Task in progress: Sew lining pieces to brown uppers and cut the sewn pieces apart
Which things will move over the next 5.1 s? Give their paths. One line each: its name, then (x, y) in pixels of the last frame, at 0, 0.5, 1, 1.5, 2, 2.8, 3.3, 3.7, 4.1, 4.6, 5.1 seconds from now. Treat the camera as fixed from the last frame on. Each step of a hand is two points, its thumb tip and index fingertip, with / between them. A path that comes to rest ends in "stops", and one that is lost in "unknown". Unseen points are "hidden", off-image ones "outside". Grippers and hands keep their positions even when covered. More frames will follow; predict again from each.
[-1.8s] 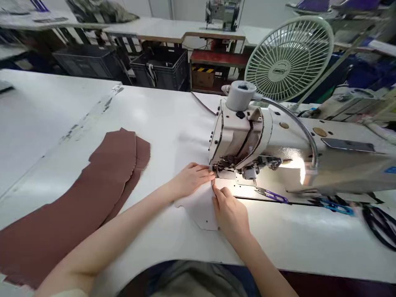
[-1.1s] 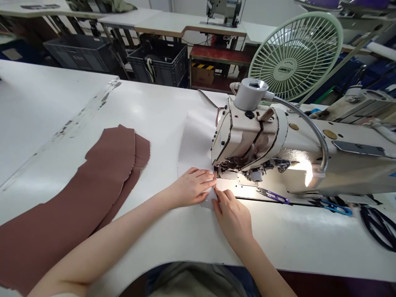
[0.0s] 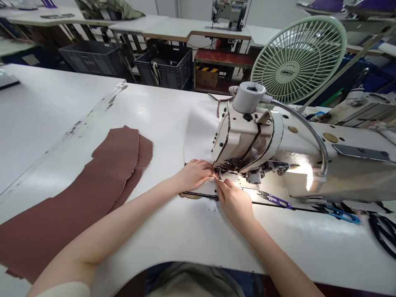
curved brown upper with white backing: (199, 139) (199, 132) (186, 139) (182, 147) (183, 144) (183, 143) (182, 141) (175, 146) (180, 203) (175, 198) (174, 194)
curved brown upper with white backing: (85, 198) (85, 198) (85, 198) (85, 198) (85, 198) (85, 198) (85, 198) (85, 198) (85, 198) (85, 198) (64, 199)
stack of brown uppers: (94, 202) (94, 202) (94, 202) (94, 202) (94, 202) (94, 202) (94, 202) (94, 202) (94, 202) (94, 202) (74, 205)
left hand: (210, 176)/(214, 178) (209, 168)/(213, 170) (202, 175)/(199, 176) (207, 185)/(205, 190) (206, 179)/(205, 183) (213, 173)/(208, 177) (213, 170)/(210, 171) (178, 168)/(177, 161) (212, 243)/(197, 239) (193, 200)/(203, 185) unknown
right hand: (220, 187)/(216, 181) (221, 184)/(217, 176) (226, 186)/(221, 180) (222, 186)/(218, 179) (221, 180)/(217, 177) (222, 181)/(218, 177) (223, 180)/(219, 176) (223, 181)/(218, 176) (221, 192)/(220, 189) (226, 199)/(218, 185) (224, 200)/(217, 186)

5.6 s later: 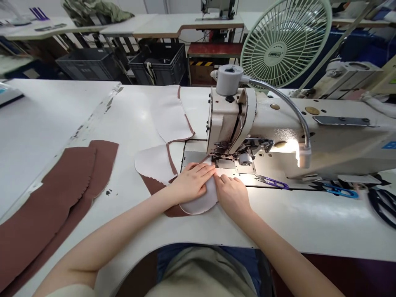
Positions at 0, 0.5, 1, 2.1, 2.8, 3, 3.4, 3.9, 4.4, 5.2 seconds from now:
curved brown upper with white backing: (173, 181) (174, 176) (176, 166) (184, 144) (187, 138) (187, 134) (188, 130) (189, 129) (187, 129) (193, 126)
curved brown upper with white backing: (48, 202) (48, 202) (48, 202) (48, 202) (48, 202) (48, 202) (48, 202) (48, 202) (48, 202) (40, 216)
left hand: (205, 183)/(217, 172) (204, 177)/(213, 169) (201, 183)/(211, 170) (202, 171)/(213, 166) (199, 162)/(211, 163) (199, 161)/(212, 162) (203, 158)/(211, 160) (203, 159)/(211, 161) (205, 161)/(211, 156) (20, 220)/outside
right hand: (222, 184)/(216, 176) (219, 176)/(216, 175) (218, 172)/(215, 173) (220, 168)/(217, 168) (221, 169)/(216, 163) (220, 169)/(216, 163) (219, 169)/(215, 164) (218, 169)/(215, 164) (214, 171)/(211, 167) (211, 178)/(208, 175)

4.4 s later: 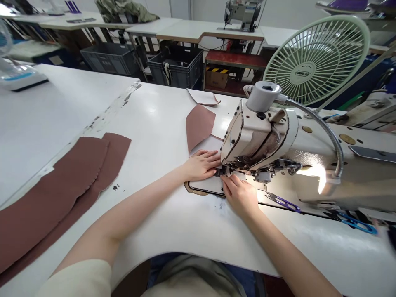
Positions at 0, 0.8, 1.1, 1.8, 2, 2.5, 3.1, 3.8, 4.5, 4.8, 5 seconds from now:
curved brown upper with white backing: (202, 134) (210, 132) stops
curved brown upper with white backing: (57, 188) (47, 202) (51, 200) (36, 175) (115, 205) (206, 263) (208, 249) (208, 238) (211, 233) stops
left hand: (216, 170)/(222, 165) (30, 203)/(11, 201) (35, 209)/(4, 221) (11, 168)/(8, 177) (138, 197)/(133, 203) (215, 211)/(214, 213) (213, 190)/(225, 184) (215, 190)/(224, 181) (216, 185)/(226, 178) stops
right hand: (225, 181)/(222, 177) (222, 189)/(218, 185) (222, 190)/(218, 186) (221, 192)/(216, 189) (207, 202)/(202, 202) (213, 202)/(212, 192) (226, 206)/(222, 189) (228, 209)/(220, 189) (230, 204)/(224, 187) (230, 202)/(223, 186) (229, 200)/(224, 186)

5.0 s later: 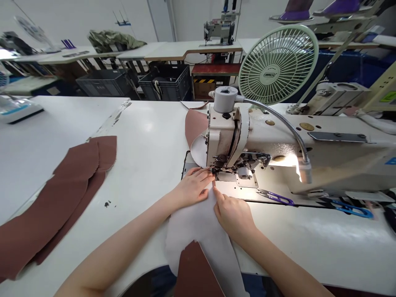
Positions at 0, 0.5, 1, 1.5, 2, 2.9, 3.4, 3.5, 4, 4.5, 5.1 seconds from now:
curved brown upper with white backing: (199, 238) (196, 238) (197, 241) (197, 237) (196, 230) (190, 214) (193, 203) (193, 199) (195, 182) (195, 166) (194, 157)
left hand: (206, 186)/(216, 180) (203, 185)/(214, 181) (206, 194)/(214, 180) (205, 194)/(215, 183) (202, 184)/(214, 179) (199, 214)/(213, 206) (200, 206)/(211, 204) (200, 204)/(211, 201) (202, 191)/(214, 187) (205, 191)/(214, 182) (205, 198)/(213, 191)
right hand: (221, 202)/(215, 189) (219, 200)/(215, 188) (222, 200)/(214, 189) (219, 199)/(214, 195) (218, 218)/(212, 204) (211, 234)/(209, 214) (214, 227)/(211, 208) (215, 222)/(211, 206) (219, 208)/(212, 197) (221, 204)/(214, 194) (217, 201)/(213, 196)

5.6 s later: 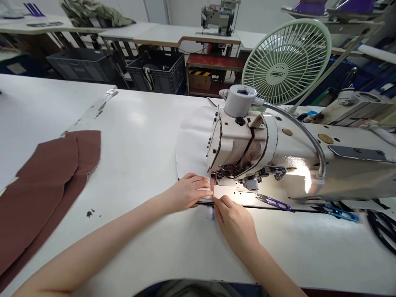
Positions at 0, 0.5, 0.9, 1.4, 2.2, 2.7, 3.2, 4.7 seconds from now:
curved brown upper with white backing: (193, 153) (194, 142) (194, 138) (181, 146) (175, 151) (177, 151) (177, 151) (175, 148)
left hand: (203, 193)/(212, 196) (206, 179)/(210, 179) (206, 175)/(210, 175) (195, 184)/(197, 185) (202, 189)/(202, 192) (210, 182)/(204, 188) (211, 184)/(203, 188) (181, 168)/(178, 161)
right hand: (220, 204)/(214, 203) (218, 191)/(214, 181) (218, 190)/(214, 181) (221, 191)/(216, 184) (216, 184)/(215, 183) (218, 182)/(217, 184) (216, 181)/(215, 183) (220, 186)/(215, 182)

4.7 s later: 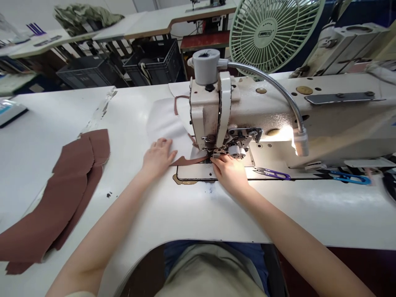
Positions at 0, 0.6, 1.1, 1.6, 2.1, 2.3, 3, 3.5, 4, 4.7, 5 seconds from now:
curved brown upper with white backing: (170, 134) (174, 184) (173, 181) (170, 176) (164, 170) (161, 168) (163, 152) (174, 133) (174, 131) stops
left hand: (177, 151)/(175, 146) (200, 189)/(202, 184) (200, 183)/(212, 166) (203, 178)/(211, 166) (202, 174)/(209, 163) (201, 176)/(208, 164) (195, 166)/(207, 161) (193, 158)/(207, 157) (195, 155)/(206, 156) (198, 155)/(204, 155) (199, 155)/(206, 151)
right hand: (215, 163)/(211, 161) (214, 174)/(213, 173) (212, 181)/(213, 179) (216, 177)/(215, 177) (218, 172)/(213, 168) (216, 167)/(213, 163) (217, 164)/(213, 161) (218, 166)/(213, 159) (219, 164)/(213, 159) (213, 163)/(211, 160) (213, 165)/(212, 162)

